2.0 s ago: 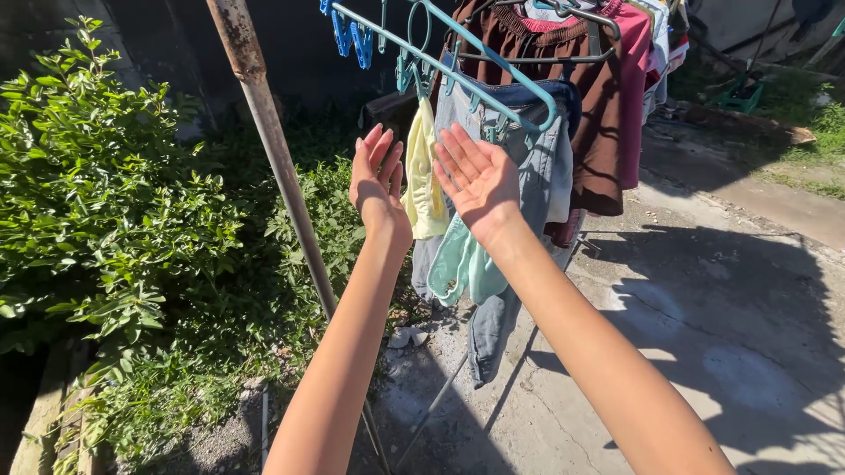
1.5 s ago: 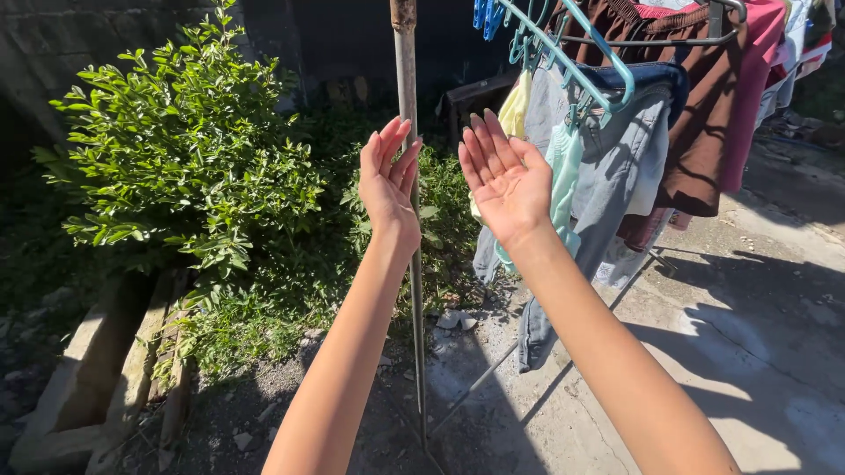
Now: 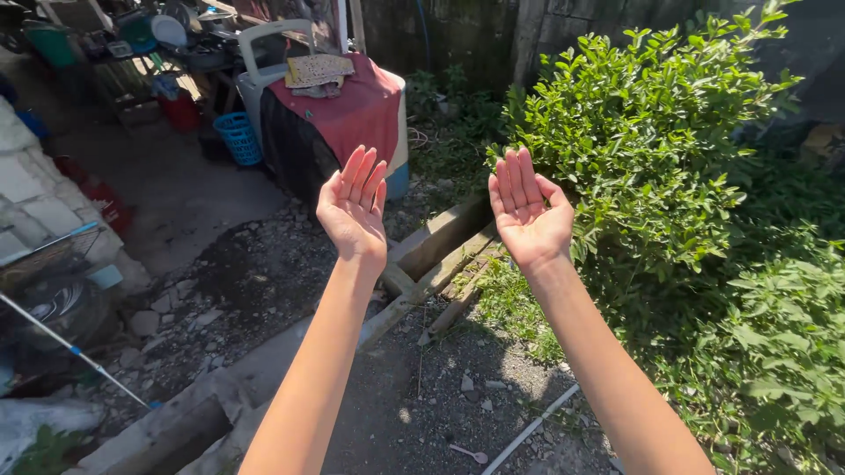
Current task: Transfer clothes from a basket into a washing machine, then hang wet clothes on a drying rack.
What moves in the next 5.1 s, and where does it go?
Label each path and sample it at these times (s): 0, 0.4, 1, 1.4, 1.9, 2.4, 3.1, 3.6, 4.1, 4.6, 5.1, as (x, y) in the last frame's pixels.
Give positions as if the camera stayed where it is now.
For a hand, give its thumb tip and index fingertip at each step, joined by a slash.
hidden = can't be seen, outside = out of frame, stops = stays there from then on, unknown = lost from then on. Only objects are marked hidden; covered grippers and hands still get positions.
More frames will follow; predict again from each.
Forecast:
left hand: (337, 174)/(360, 149) (252, 186)/(278, 160) (152, 156)/(176, 136) (120, 159)/(138, 141) (117, 125)/(132, 112) (107, 115)/(122, 106) (126, 112)/(137, 103) (134, 116)/(143, 110) (132, 105)/(141, 100) (121, 88)/(129, 84) (117, 76)/(125, 74)
right hand: (539, 178)/(525, 150) (441, 158)/(424, 138) (306, 132)/(295, 116) (262, 132)/(250, 120) (229, 102)/(218, 93) (203, 96)/(194, 88) (208, 91)/(200, 86) (206, 103)/(200, 98) (194, 95)/(190, 91) (182, 79)/(177, 75) (163, 70)/(159, 66)

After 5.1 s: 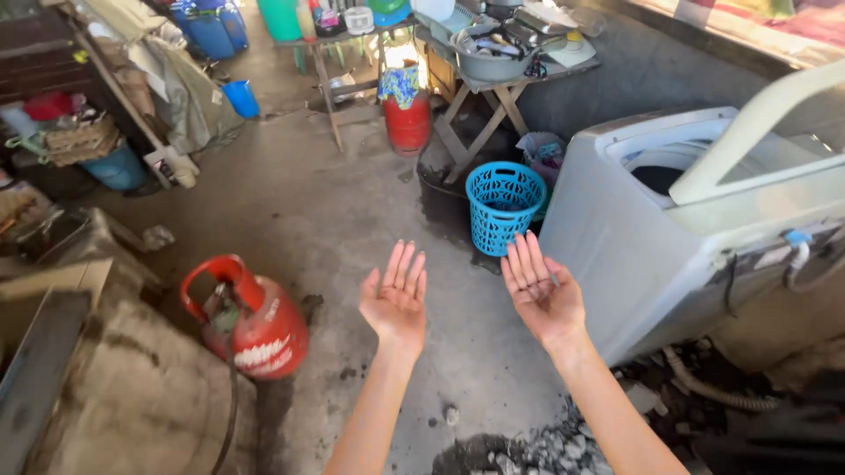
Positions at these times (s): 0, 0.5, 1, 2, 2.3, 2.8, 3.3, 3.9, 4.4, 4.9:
left hand: (375, 270)/(401, 244) (371, 139)/(390, 126) (391, 45)/(407, 38) (524, 26)/(544, 28) (589, 44)/(608, 47) (666, 87)/(682, 97) (677, 146)/(689, 156) (658, 182)/(667, 192) (647, 210)/(650, 220) (620, 236)/(621, 243)
right hand: (545, 262)/(529, 234) (508, 133)/(499, 118) (502, 47)/(497, 34) (605, 63)/(612, 51) (663, 82)/(671, 74) (708, 126)/(717, 124) (717, 171)/(719, 170) (703, 218)/(700, 219) (677, 243)/(668, 248) (632, 247)/(632, 251)

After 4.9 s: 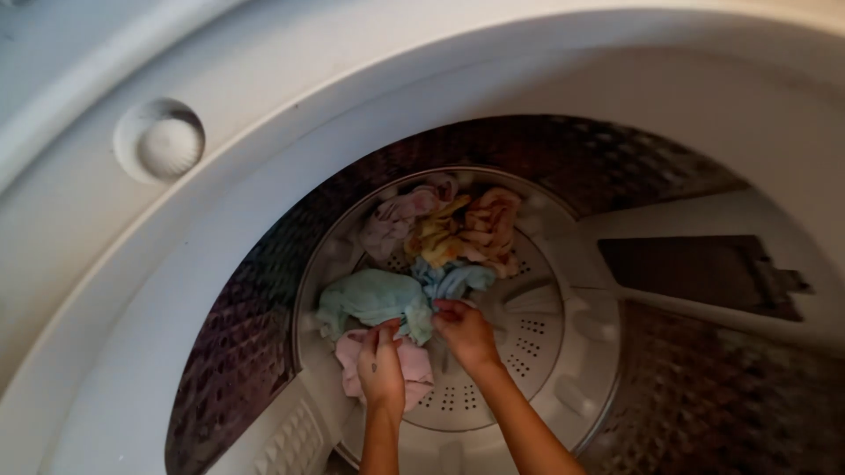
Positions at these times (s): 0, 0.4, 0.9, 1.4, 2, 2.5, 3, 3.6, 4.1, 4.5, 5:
mint green underwear: (375, 301) (376, 311) (431, 331) (444, 368) (466, 384) (457, 391) (474, 365) (480, 364) (469, 348) (460, 364) (453, 367)
left hand: (391, 331)/(402, 321) (379, 340)/(388, 331) (424, 345)/(413, 322) (422, 367)/(436, 367) (447, 381)/(456, 384) (417, 355)/(438, 368) (458, 372)/(467, 375) (441, 370)/(448, 361) (421, 348)/(437, 341) (414, 349)/(430, 347) (393, 344)/(413, 341)
right hand: (436, 318)/(434, 304) (415, 339)/(422, 319) (459, 344)/(461, 327) (490, 441)/(464, 429) (454, 365)/(467, 354) (465, 360)/(459, 356) (492, 358)/(488, 342) (495, 346)/(505, 312) (498, 316)/(482, 341) (500, 319)/(475, 336) (500, 318)/(487, 334)

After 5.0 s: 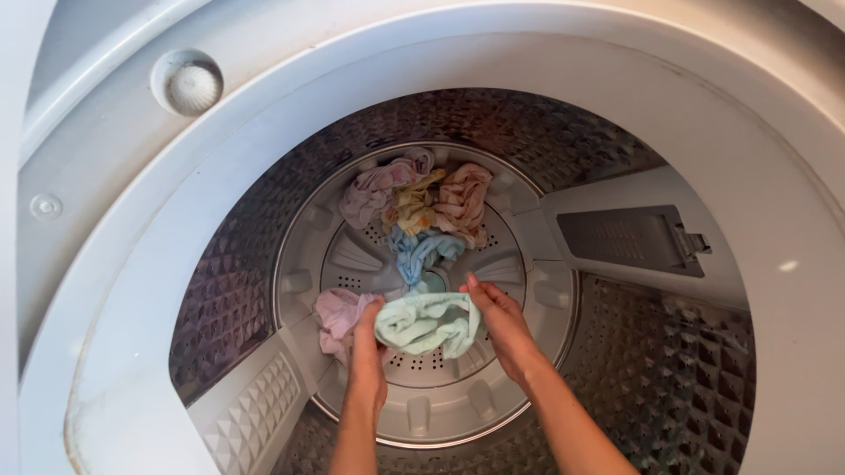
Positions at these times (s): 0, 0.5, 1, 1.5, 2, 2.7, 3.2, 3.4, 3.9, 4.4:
mint green underwear: (426, 325) (425, 297) (439, 300) (459, 309) (458, 303) (455, 313) (439, 299) (437, 294) (443, 295) (421, 307)
left hand: (372, 303)/(391, 303) (422, 314)/(424, 306) (424, 299)/(427, 296) (464, 333)/(449, 334) (411, 316)/(410, 314) (386, 314)/(395, 310) (417, 301)/(428, 301) (438, 305)/(441, 299) (453, 305)/(455, 304) (391, 290)/(398, 294)
right hand: (471, 281)/(458, 297) (432, 313)/(442, 300) (456, 288)/(448, 291) (481, 279)/(476, 284) (504, 274)/(495, 271) (524, 269)/(523, 266) (451, 300)/(471, 290) (459, 288)/(455, 288) (461, 288)/(442, 291) (423, 338)/(440, 352)

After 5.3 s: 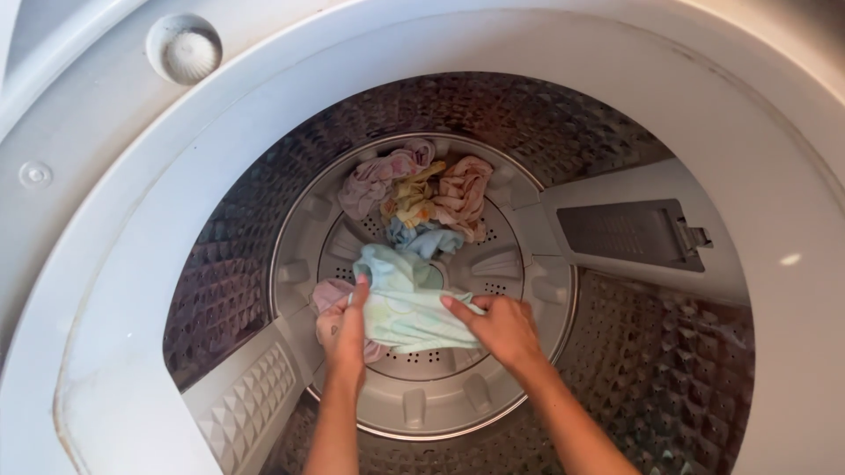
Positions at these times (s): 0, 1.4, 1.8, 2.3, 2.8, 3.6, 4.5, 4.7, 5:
mint green underwear: (408, 310) (382, 286) (391, 271) (389, 275) (388, 249) (381, 256) (379, 268) stops
light blue underwear: (426, 239) (426, 239) (426, 246) (433, 261) (439, 286) (450, 294) (451, 287) (450, 285) (462, 281)
left hand: (362, 282)/(375, 296) (352, 306)/(330, 289) (365, 262)/(365, 254) (376, 281)/(386, 270) (409, 270)/(395, 266) (395, 279)/(393, 285) (427, 294)/(426, 289) (433, 280)/(434, 283) (464, 292)/(440, 289)
right hand: (442, 307)/(462, 315) (442, 277)/(434, 262) (433, 270)/(435, 234) (464, 249)/(468, 242) (458, 292)/(455, 259) (495, 266)/(483, 268) (465, 275)/(454, 269) (457, 278)/(449, 278) (482, 258)/(472, 256)

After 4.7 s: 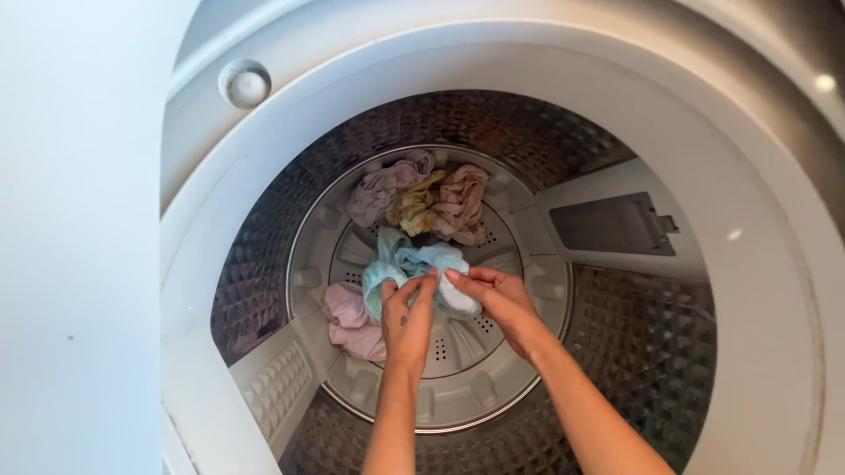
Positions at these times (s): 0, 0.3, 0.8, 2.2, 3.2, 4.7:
left hand: (434, 279)/(435, 282) (462, 288)/(441, 288) (439, 283)/(426, 265) unknown
right hand: (455, 276)/(449, 277) (476, 256)/(468, 255) (481, 260)/(474, 277) unknown

